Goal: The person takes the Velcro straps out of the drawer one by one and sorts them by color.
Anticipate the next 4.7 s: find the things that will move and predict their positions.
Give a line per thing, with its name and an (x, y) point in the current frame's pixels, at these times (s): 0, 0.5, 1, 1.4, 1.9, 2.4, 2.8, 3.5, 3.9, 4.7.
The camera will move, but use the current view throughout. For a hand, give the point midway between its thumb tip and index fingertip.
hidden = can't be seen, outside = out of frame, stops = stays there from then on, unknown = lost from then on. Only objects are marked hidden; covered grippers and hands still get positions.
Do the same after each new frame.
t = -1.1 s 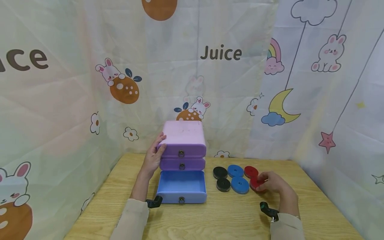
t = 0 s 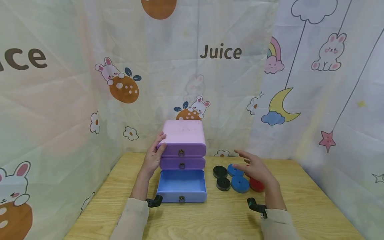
right hand: (235, 159) (223, 158) (210, 163) (204, 167) (202, 169) (198, 173) (191, 181) (184, 204) (185, 215) (183, 218)

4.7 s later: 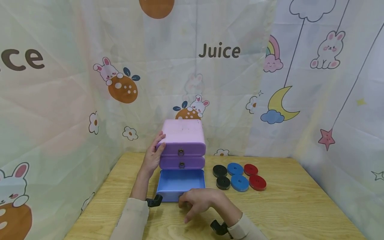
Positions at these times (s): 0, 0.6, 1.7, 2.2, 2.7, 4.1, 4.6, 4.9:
blue plastic drawer: (181, 186) (180, 185) (182, 183) (182, 183) (182, 182) (182, 180) stops
right hand: (183, 217) (182, 215) (186, 199) (184, 196) (187, 193) (183, 189) (184, 189) (182, 192)

